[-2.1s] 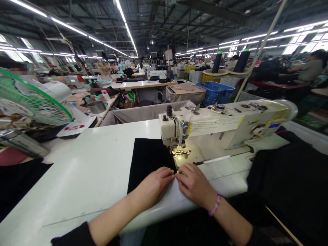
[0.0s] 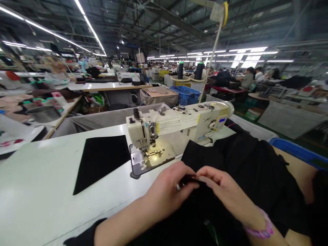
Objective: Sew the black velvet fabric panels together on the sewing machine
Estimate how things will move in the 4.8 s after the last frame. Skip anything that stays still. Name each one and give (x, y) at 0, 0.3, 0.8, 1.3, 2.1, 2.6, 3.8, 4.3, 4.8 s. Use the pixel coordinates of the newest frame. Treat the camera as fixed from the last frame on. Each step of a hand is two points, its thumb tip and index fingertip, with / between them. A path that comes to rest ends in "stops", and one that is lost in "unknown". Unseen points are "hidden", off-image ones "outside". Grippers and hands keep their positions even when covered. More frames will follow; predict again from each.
black velvet fabric panel: (205, 184) (184, 179) (121, 181) (137, 219) (129, 212) (131, 211) (120, 214) (129, 212) (106, 216)
left hand: (193, 184)/(195, 175) (157, 151)/(150, 156) unknown
right hand: (203, 182)/(196, 180) (199, 180)/(199, 175) (245, 175)/(238, 159) (170, 189)/(175, 197) (160, 175)/(160, 173) (168, 170)/(169, 166) (163, 172)/(165, 167) (161, 168)/(165, 168) (151, 225)/(149, 227)

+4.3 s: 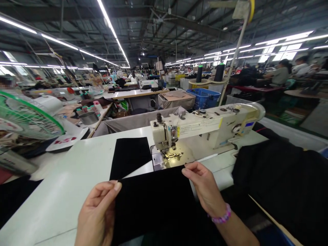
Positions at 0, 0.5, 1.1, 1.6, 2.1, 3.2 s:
black velvet fabric panel: (156, 205) (137, 205) (150, 195) (150, 192) (145, 175) (142, 153)
left hand: (124, 186)/(113, 188) (152, 162)/(152, 162) (161, 159)/(159, 158) (161, 158)/(160, 154) (162, 199)/(172, 188) (154, 156)/(152, 149)
right hand: (183, 170)/(186, 170) (173, 224)/(172, 225) (182, 205)/(174, 208) (181, 203)/(173, 205) (175, 188)/(169, 188) (176, 187)/(169, 179)

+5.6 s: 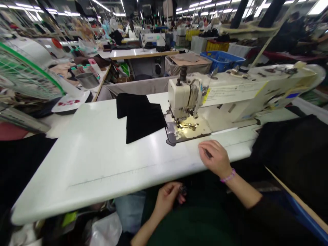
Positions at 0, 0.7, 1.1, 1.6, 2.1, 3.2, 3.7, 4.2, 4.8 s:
metal bobbin case: hidden (195, 198) (187, 187) (189, 181) (191, 183) (184, 174) (184, 176) (198, 184) (197, 185)
small silver bobbin: hidden hidden hidden hidden (196, 183) (199, 192) (206, 170) (192, 190) (188, 188)
right hand: (201, 149)/(198, 150) (199, 187)/(197, 192) (201, 177)/(200, 165) (192, 187)/(193, 179) (197, 189)/(196, 178) (202, 193)/(193, 188) (211, 169)/(204, 172) (204, 187)/(198, 183) (200, 188)/(195, 184)

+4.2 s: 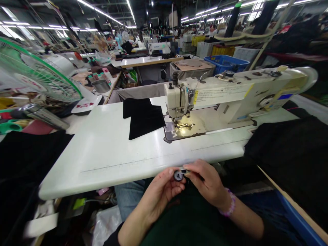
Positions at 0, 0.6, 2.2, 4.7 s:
left hand: (175, 170)/(182, 171) (180, 176)/(180, 169) (177, 176)/(174, 166) unknown
right hand: (189, 174)/(184, 171) (186, 176)/(181, 172) (176, 182)/(172, 175) (178, 141)/(175, 143)

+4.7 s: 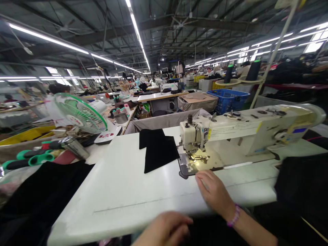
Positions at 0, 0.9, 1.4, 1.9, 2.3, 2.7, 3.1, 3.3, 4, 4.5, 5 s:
black velvet fabric panel: hidden hidden outside outside outside outside outside outside (321, 198) (218, 162) (203, 196)
right hand: (198, 177)/(195, 178) (171, 173)/(173, 166) (225, 186)/(222, 181) (313, 203)/(313, 207) (319, 202)/(323, 214) (311, 199)/(313, 208) outside outside (295, 188)/(279, 177) (313, 155)/(294, 145) (231, 209)/(225, 212)

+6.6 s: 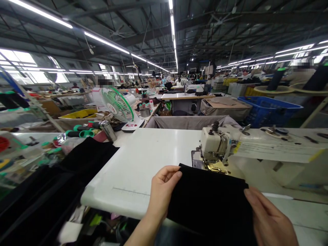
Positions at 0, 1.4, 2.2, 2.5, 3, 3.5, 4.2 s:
black velvet fabric panel: (209, 205) (205, 203) (184, 203) (191, 208) (192, 195) (188, 181) (189, 164)
left hand: (183, 172)/(180, 170) (179, 173)/(168, 169) (201, 167)/(203, 167) (201, 171)/(201, 171) (202, 162)/(203, 161) (211, 194)/(213, 192) (204, 193)/(212, 191)
right hand: (243, 193)/(240, 186) (244, 187)/(243, 186) (220, 242)/(217, 242) (235, 244)/(222, 237) (229, 227)/(217, 222) (228, 224)/(217, 222) (218, 195)/(212, 194)

